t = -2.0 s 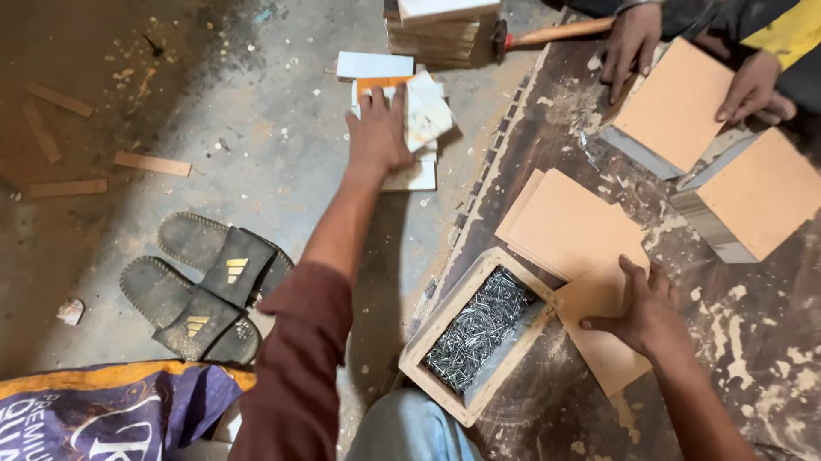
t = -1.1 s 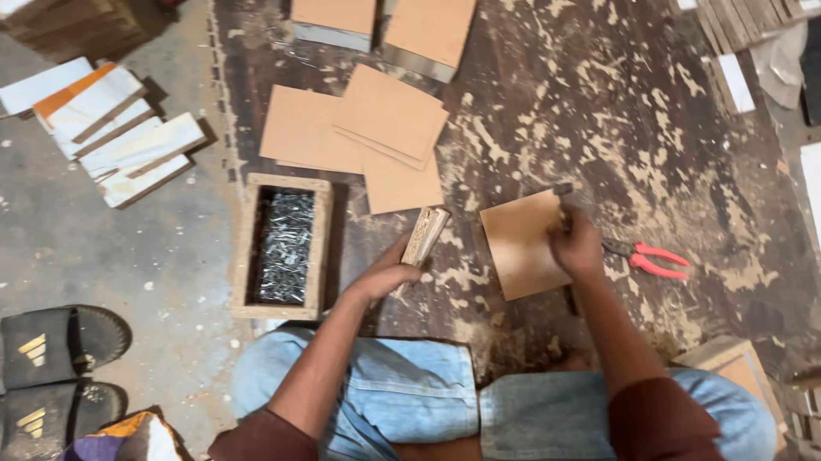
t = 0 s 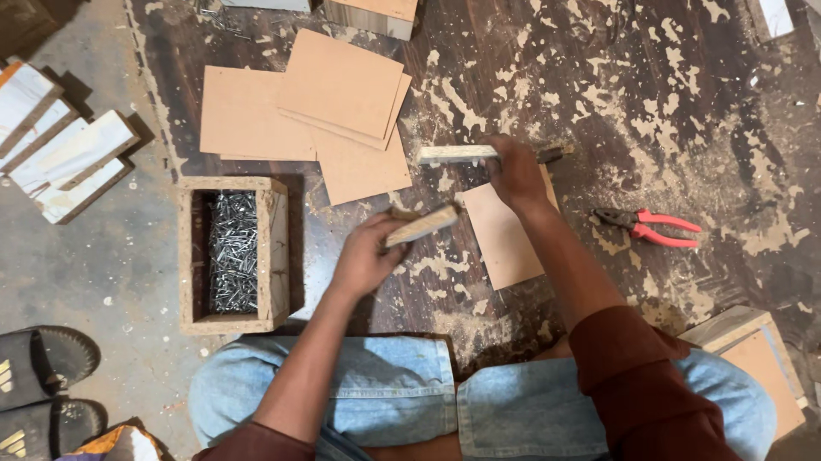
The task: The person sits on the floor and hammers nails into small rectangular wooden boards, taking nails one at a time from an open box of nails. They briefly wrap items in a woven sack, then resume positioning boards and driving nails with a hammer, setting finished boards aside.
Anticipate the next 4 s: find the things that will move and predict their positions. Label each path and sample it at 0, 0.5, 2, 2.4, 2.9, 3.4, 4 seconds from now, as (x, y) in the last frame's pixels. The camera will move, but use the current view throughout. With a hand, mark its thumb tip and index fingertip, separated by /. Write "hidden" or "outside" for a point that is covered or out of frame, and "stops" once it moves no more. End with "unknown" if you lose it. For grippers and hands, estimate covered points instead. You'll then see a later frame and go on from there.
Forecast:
thin tan rectangular board: (508, 232) (525, 233) (461, 184) stops
white laminated wooden strip: (421, 225) (454, 230) hidden hidden hidden hidden hidden
white laminated wooden strip: (457, 154) (471, 177) stops
purple and orange woven sack: (115, 447) (115, 447) outside outside outside outside outside
left hand: (401, 248)/(413, 226) (432, 241)/(446, 223) outside outside outside outside outside
right hand: (486, 159)/(481, 140) (523, 215)/(567, 181) (236, 405)/(221, 399) outside outside outside outside

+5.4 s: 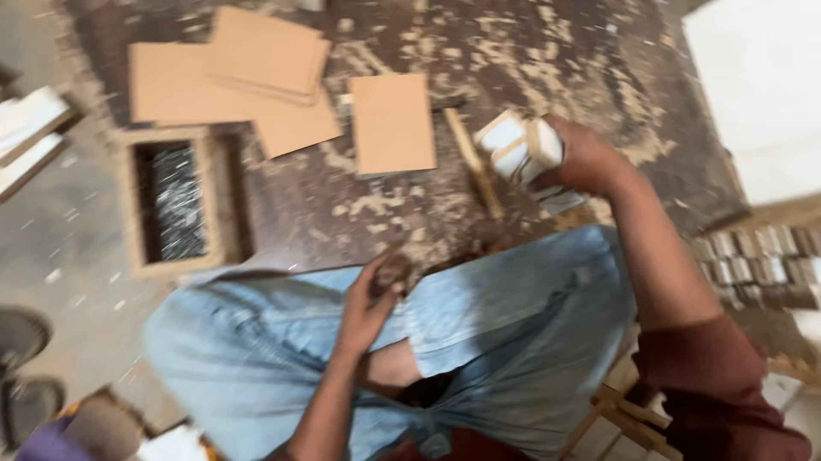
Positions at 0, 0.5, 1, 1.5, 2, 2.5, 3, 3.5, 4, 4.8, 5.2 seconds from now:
purple and orange woven sack: (96, 433) (96, 433) outside outside outside outside outside outside stops
bunch of laminated wood pieces: (520, 147) (512, 208) (512, 208) (512, 208) (512, 208) (512, 208) (512, 208) (512, 208) (512, 208) (512, 208) hidden
bunch of white and brown wood pieces: hidden hidden hidden hidden hidden hidden outside outside (241, 348) (541, 200) (537, 205)
left hand: (403, 284)/(391, 253) (407, 283)/(401, 261) (139, 459)/(140, 452) outside outside outside outside outside (230, 392)/(214, 345) (347, 233)/(336, 211) (366, 184)/(365, 159)
right hand: (532, 192)/(528, 146) (548, 203)/(547, 171) (274, 332)/(250, 329) outside outside outside outside outside (281, 375)/(273, 297) (526, 186)/(519, 144) (416, 173)/(416, 140)

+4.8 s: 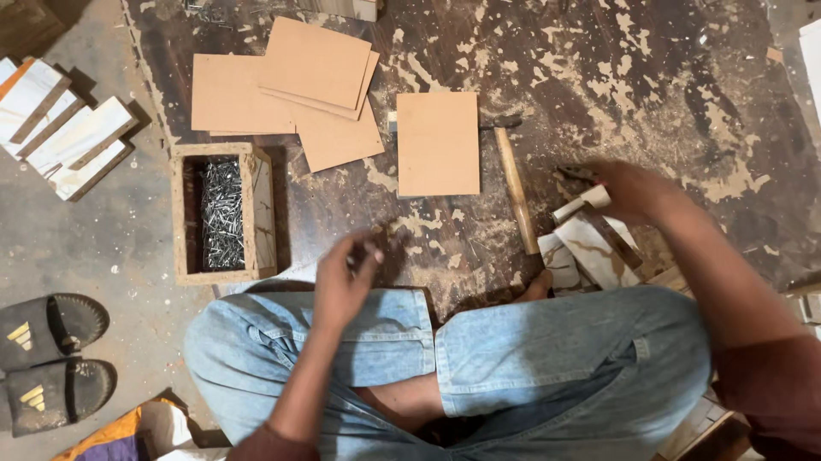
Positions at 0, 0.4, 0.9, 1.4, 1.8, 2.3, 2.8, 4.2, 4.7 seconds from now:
left hand: (381, 255)/(373, 232) (407, 203)/(407, 177) (404, 200)/(403, 183) (403, 202)/(407, 186) (400, 200)/(405, 182) (397, 198)/(407, 182) (236, 180)/(226, 169) (404, 203)/(410, 193) (455, 190)/(466, 181)
right hand: (581, 216)/(578, 168) (460, 193)/(463, 159) (469, 195)/(466, 168) (473, 194)/(467, 173) (471, 186)/(464, 172) (478, 188)/(466, 174) (474, 187)/(467, 177) (470, 194)/(465, 181) (473, 196)/(471, 184)

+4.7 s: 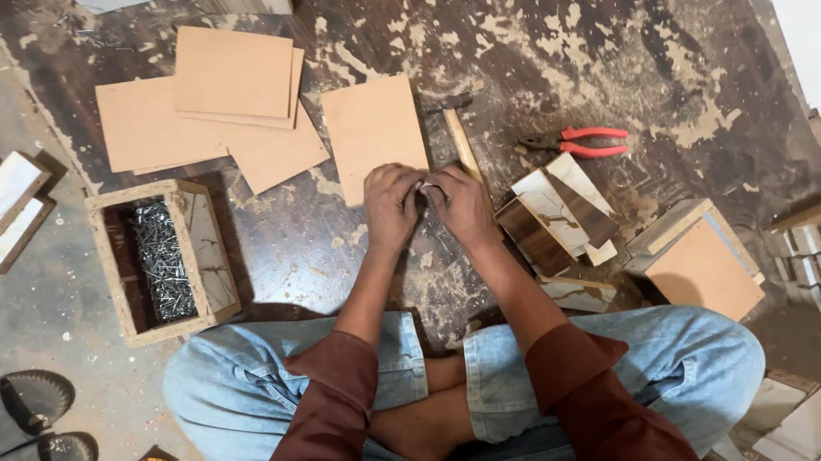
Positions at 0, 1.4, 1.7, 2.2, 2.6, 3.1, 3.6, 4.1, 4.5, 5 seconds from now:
wooden-handled hammer: (462, 145) (462, 145) (463, 152) (486, 211) (461, 226) (463, 226) (448, 227) (452, 225) (462, 218) (451, 221)
left hand: (413, 184)/(421, 173) (419, 181)/(421, 167) (422, 181)/(427, 173) (421, 183)/(417, 150) (420, 184)/(414, 149) (416, 189)/(413, 149) (413, 192)/(408, 148) (413, 195)/(410, 146) (233, 215)/(222, 209) (170, 245)/(165, 242)
right hand: (432, 187)/(428, 175) (433, 185)/(443, 180) (456, 182)/(467, 158) (477, 233)/(470, 227) (467, 266)/(470, 269) (467, 264)/(468, 262) (456, 266)/(464, 264) (462, 259)/(469, 257) (463, 252)/(457, 256) (452, 251)/(448, 260)

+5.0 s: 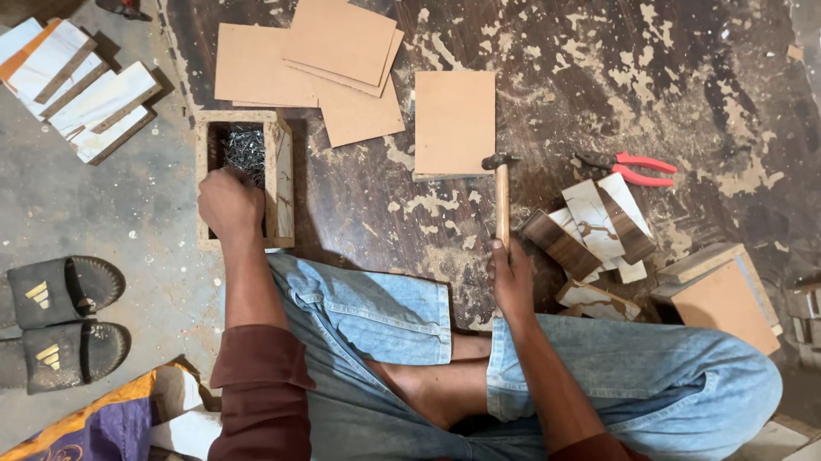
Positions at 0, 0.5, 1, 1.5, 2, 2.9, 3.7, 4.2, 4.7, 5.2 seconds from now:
thin tan rectangular board: (454, 123) (454, 123) (454, 123) (455, 125) (453, 122) (453, 124) (456, 125) (456, 125) (481, 159) (439, 260)
wooden-handled hammer: (503, 211) (497, 212) (493, 217) (484, 215) (463, 213) (475, 215) (488, 225) (472, 214) (514, 148) (514, 148)
left hand: (246, 179)/(242, 175) (365, 169)/(368, 153) (427, 167)/(433, 159) (427, 175)/(434, 161) (428, 175)/(429, 145) (418, 179)/(419, 167) (418, 180)/(420, 168) (417, 181)/(420, 169) (444, 193)/(445, 155) (407, 75)/(404, 72)
right hand: (496, 242)/(488, 251) (490, 243)/(482, 251) (487, 248)/(477, 252) (482, 249)/(478, 252) (471, 248)/(476, 244) (478, 249)/(476, 247) (477, 254)/(477, 246) (469, 246)/(476, 249) (537, 188)/(571, 172) (481, 248)/(479, 229)

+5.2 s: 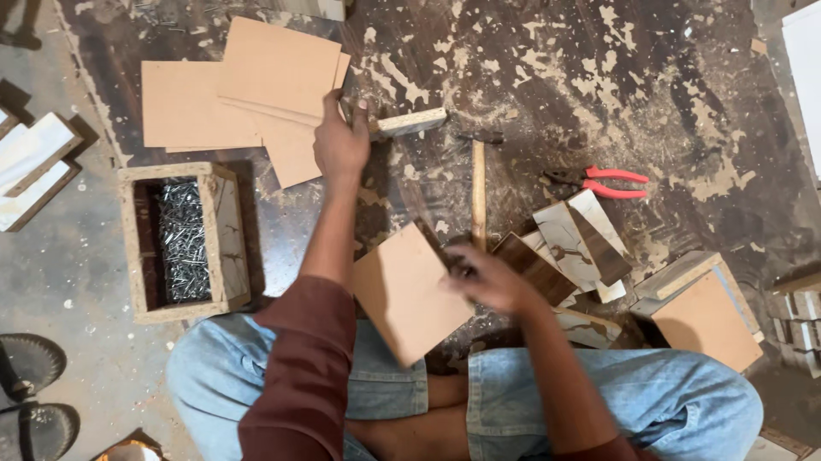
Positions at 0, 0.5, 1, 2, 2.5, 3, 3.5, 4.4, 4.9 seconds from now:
thin tan rectangular board: (410, 292) (475, 252) (415, 159) (411, 172) stops
white laminated wooden strip: (409, 124) (390, 181) (412, 218) hidden hidden (411, 224) hidden hidden hidden
left hand: (357, 100)/(354, 96) (363, 197)/(358, 170) (381, 231)/(382, 213) (380, 232)/(381, 209) (379, 229)/(381, 212) (191, 213)/(186, 207) (269, 217)/(276, 199) (438, 222)/(446, 216) (440, 219)/(448, 205)
right hand: (453, 278)/(451, 254) (513, 246)/(499, 233) (445, 183)/(445, 160) (459, 226)/(449, 202) (455, 219)/(448, 206) (454, 216)/(448, 201) (450, 218)/(445, 206) (463, 224)/(455, 209) (477, 217)/(493, 194)

